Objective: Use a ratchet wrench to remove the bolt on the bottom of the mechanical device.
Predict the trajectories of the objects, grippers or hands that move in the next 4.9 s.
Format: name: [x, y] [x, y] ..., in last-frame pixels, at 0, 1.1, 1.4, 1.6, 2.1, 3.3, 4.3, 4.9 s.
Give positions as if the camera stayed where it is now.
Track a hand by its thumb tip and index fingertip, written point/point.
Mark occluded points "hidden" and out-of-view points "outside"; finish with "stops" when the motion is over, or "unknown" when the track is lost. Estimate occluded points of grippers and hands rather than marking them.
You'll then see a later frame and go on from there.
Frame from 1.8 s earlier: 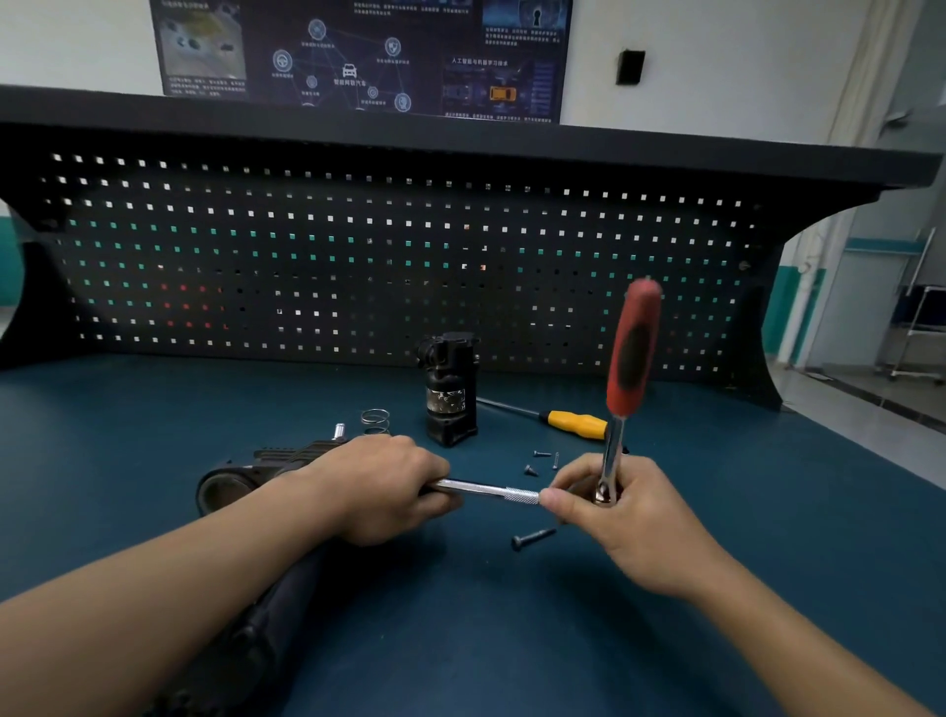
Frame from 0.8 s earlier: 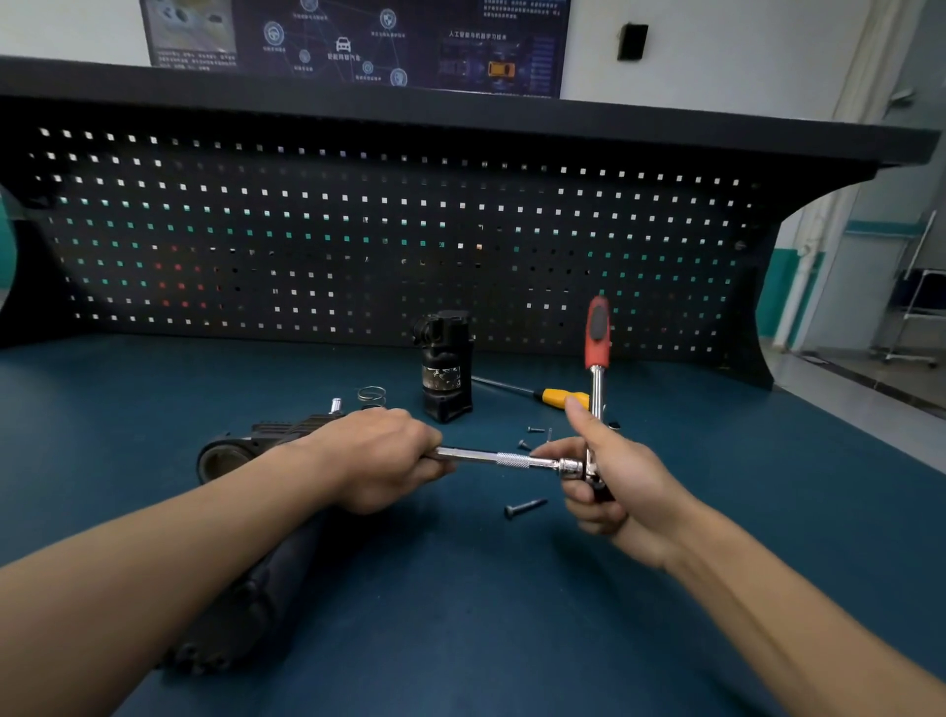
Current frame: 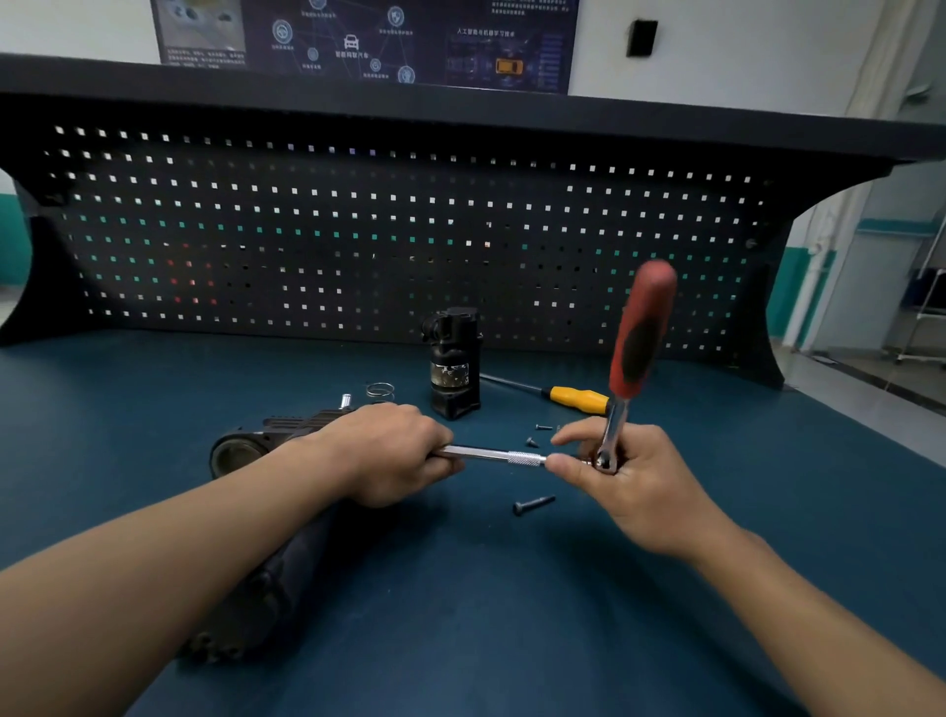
red-handled ratchet wrench with extension bar: [610, 441] [595, 452] [606, 437] [609, 433] [604, 466] [613, 464] [609, 436] [604, 442]
right hand: [549, 458]/[553, 450] [568, 410]/[584, 458] [558, 422]/[557, 462] [549, 444]/[559, 458] [545, 460]/[543, 451] [551, 468]/[542, 464] [570, 404]/[547, 455] [555, 447]/[553, 448]

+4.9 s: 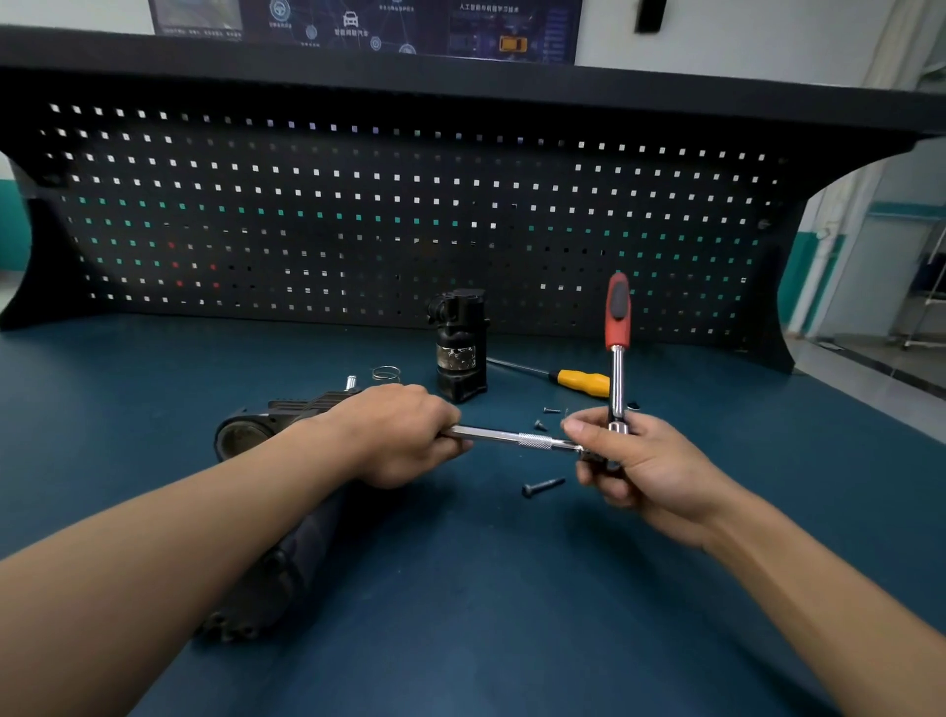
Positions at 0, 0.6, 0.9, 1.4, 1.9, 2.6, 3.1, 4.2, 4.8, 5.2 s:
red-handled ratchet wrench with extension bar: [616, 423] [624, 432] [620, 442] [628, 433] [617, 427] [602, 422] [621, 418] [620, 447] [631, 437] [627, 452]
right hand: [567, 428]/[563, 430] [557, 435]/[551, 439] [556, 441]/[554, 435] [553, 417]/[561, 444] [583, 379]/[548, 436] [588, 381]/[571, 399] [565, 432]/[563, 433] [584, 400]/[575, 443] [558, 446]/[554, 451] [565, 440]/[553, 431]

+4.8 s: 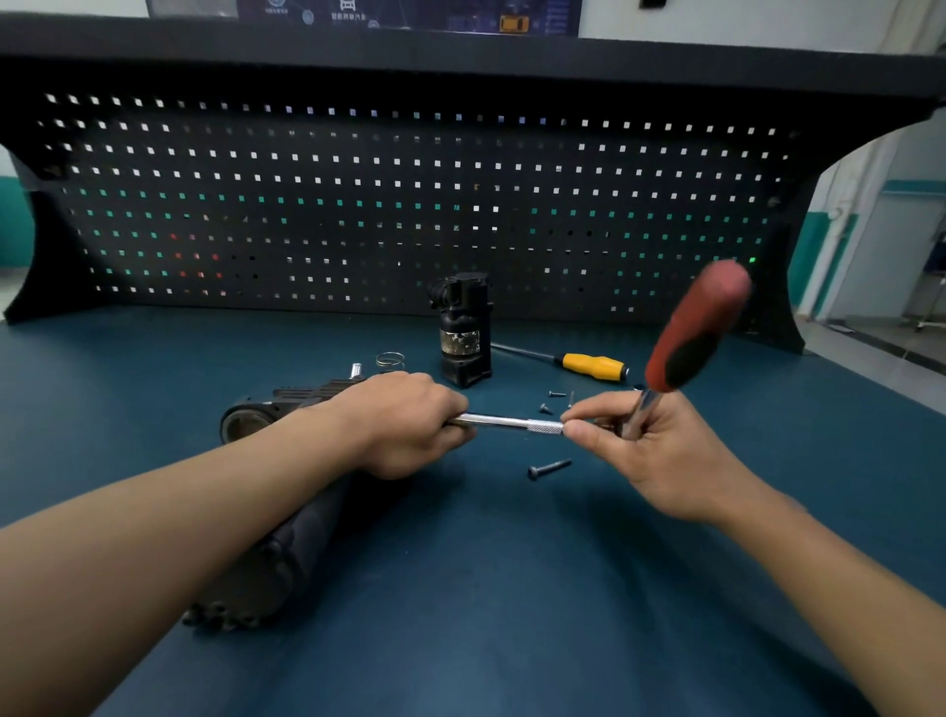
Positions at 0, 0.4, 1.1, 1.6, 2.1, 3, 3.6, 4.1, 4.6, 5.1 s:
red-handled ratchet wrench with extension bar: [637, 417] [633, 432] [630, 426] [635, 413] [635, 424] [627, 430] [634, 409] [631, 432] [628, 434] [621, 443]
left hand: [476, 427]/[436, 430] [488, 428]/[437, 431] [492, 434]/[439, 435] [494, 437]/[439, 435] [490, 425]/[434, 430] [489, 435]/[435, 437] [493, 441]/[435, 436] [494, 426]/[437, 431] [488, 425]/[436, 431] [483, 435]/[435, 436]
right hand: [563, 427]/[559, 432] [570, 421]/[558, 413] [583, 379]/[582, 436] [573, 402]/[567, 438] [569, 414]/[561, 424] [576, 390]/[570, 441] [559, 419]/[573, 447] [563, 425]/[560, 418] [560, 431]/[560, 440] [574, 395]/[564, 449]

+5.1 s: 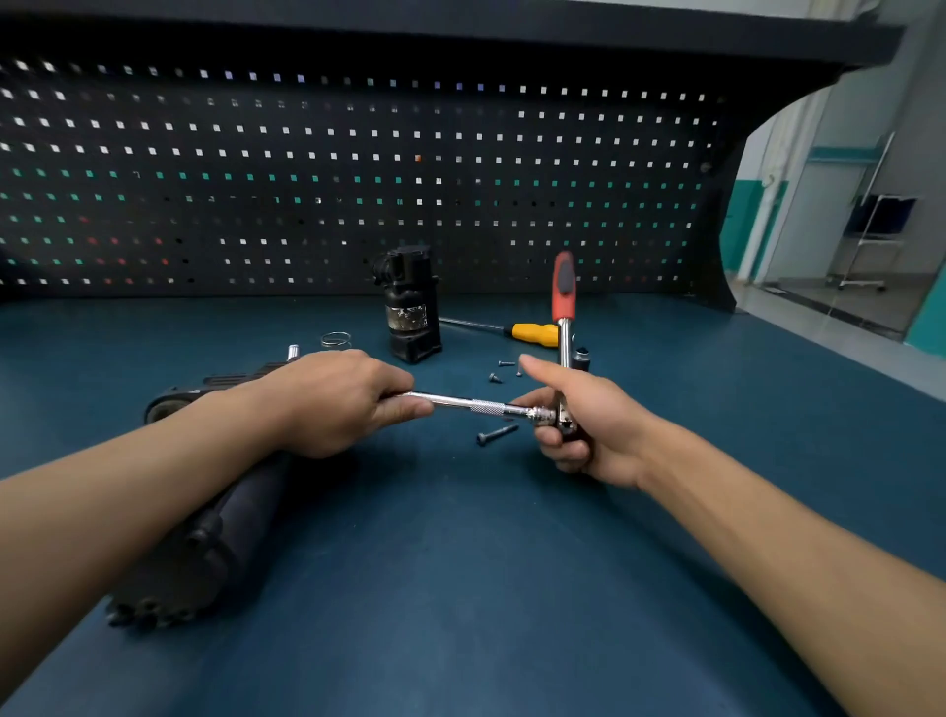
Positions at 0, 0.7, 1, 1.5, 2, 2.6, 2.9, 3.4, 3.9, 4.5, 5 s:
red-handled ratchet wrench with extension bar: [563, 402] [571, 394] [571, 398] [574, 356] [566, 370] [565, 359] [566, 351] [561, 384] [557, 376] [565, 365] [571, 359]
left hand: [427, 404]/[381, 410] [431, 394]/[383, 403] [429, 384]/[391, 397] [433, 393]/[395, 399] [430, 385]/[392, 393] [426, 392]/[391, 400] [414, 377]/[403, 396] [406, 390]/[403, 397] [405, 387]/[400, 392] [412, 392]/[397, 403] [411, 388]/[394, 399]
right hand: [516, 360]/[510, 413] [503, 399]/[502, 398] [504, 381]/[500, 364] [528, 329]/[512, 385] [531, 329]/[512, 379] [532, 363]/[522, 368] [531, 359]/[516, 357] [543, 340]/[528, 365] [544, 347]/[527, 374] [532, 381]/[511, 369] [541, 347]/[518, 352]

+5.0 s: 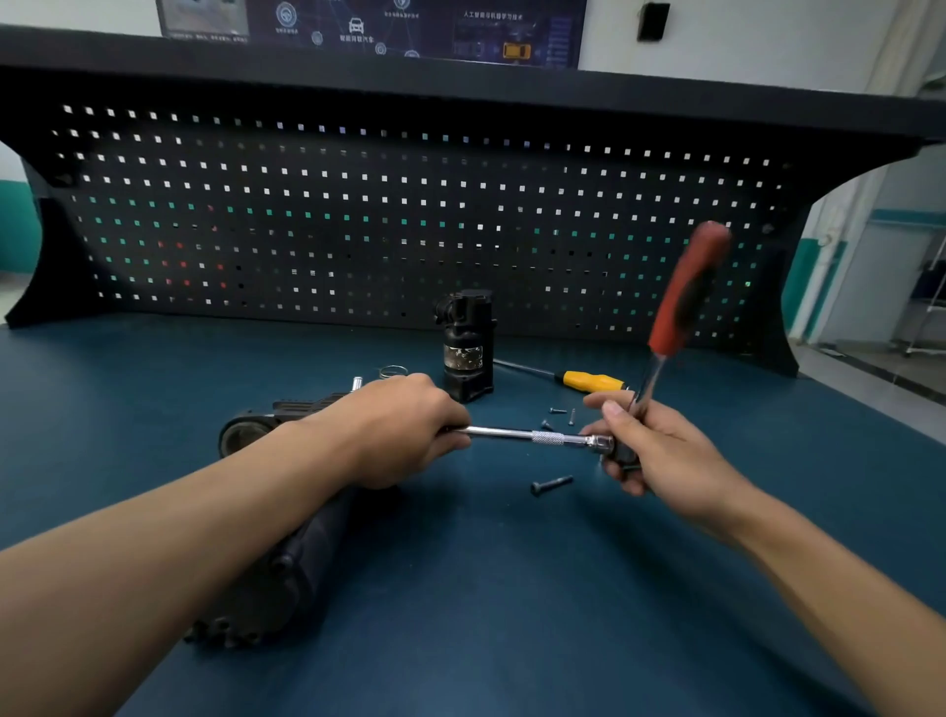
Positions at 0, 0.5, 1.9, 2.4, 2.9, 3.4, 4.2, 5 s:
red-handled ratchet wrench with extension bar: [636, 417] [625, 426] [634, 410] [629, 424] [626, 442] [643, 435] [629, 445] [649, 419]
large black mechanical device with cylindrical body: [316, 519] [314, 520] [310, 527] [311, 525] [311, 524] [320, 498] [315, 504] [311, 507]
left hand: [473, 431]/[454, 440] [468, 438]/[446, 441] [475, 427]/[462, 435] [478, 434]/[456, 437] [483, 433]/[471, 430] [411, 438]/[412, 431] [409, 436]/[418, 438] [442, 444]/[441, 439]
right hand: [604, 402]/[581, 405] [619, 387]/[583, 413] [595, 421]/[599, 411] [598, 407]/[596, 419] [605, 411]/[600, 427] [621, 407]/[622, 423] [609, 417]/[610, 431] [591, 413]/[626, 435]

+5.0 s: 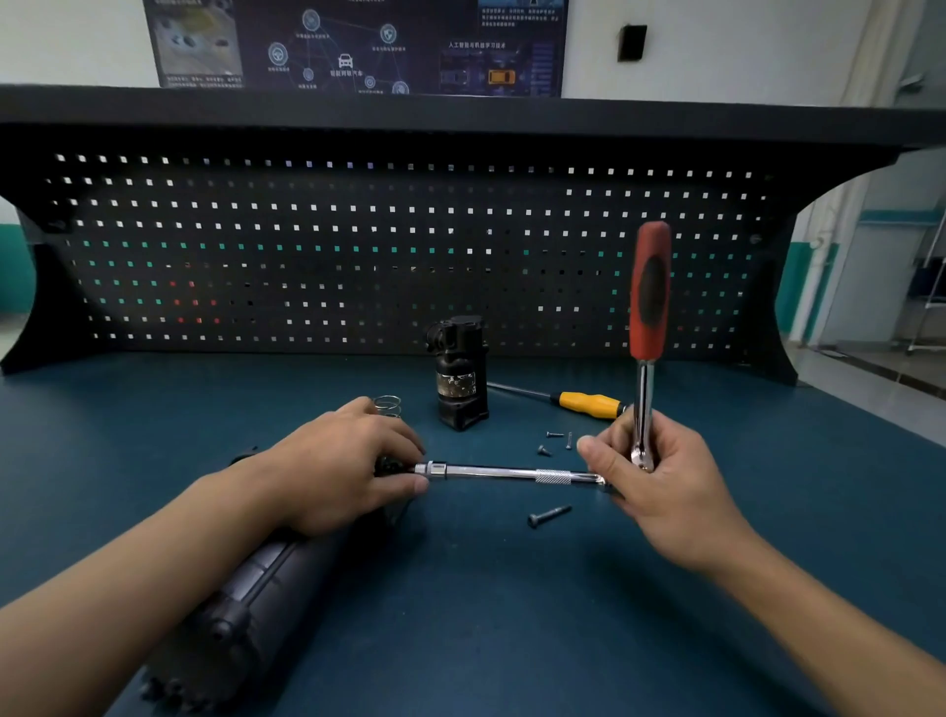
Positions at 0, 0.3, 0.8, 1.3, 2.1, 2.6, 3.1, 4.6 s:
red-handled ratchet wrench with extension bar: [641, 446] [643, 438] [631, 451] [641, 442] [629, 480] [641, 453] [627, 473] [621, 482]
left hand: [432, 480]/[433, 474] [438, 477]/[446, 470] [435, 482]/[440, 471] [445, 479]/[461, 464] [445, 480]/[458, 471] [448, 478]/[453, 470] [444, 474]/[444, 473] [448, 469]/[445, 470]
right hand: [582, 443]/[620, 464] [611, 403]/[591, 467] [579, 438]/[608, 461] [606, 416]/[581, 461] [594, 443]/[606, 466] [580, 421]/[590, 462] [593, 419]/[595, 463] [583, 445]/[591, 474]

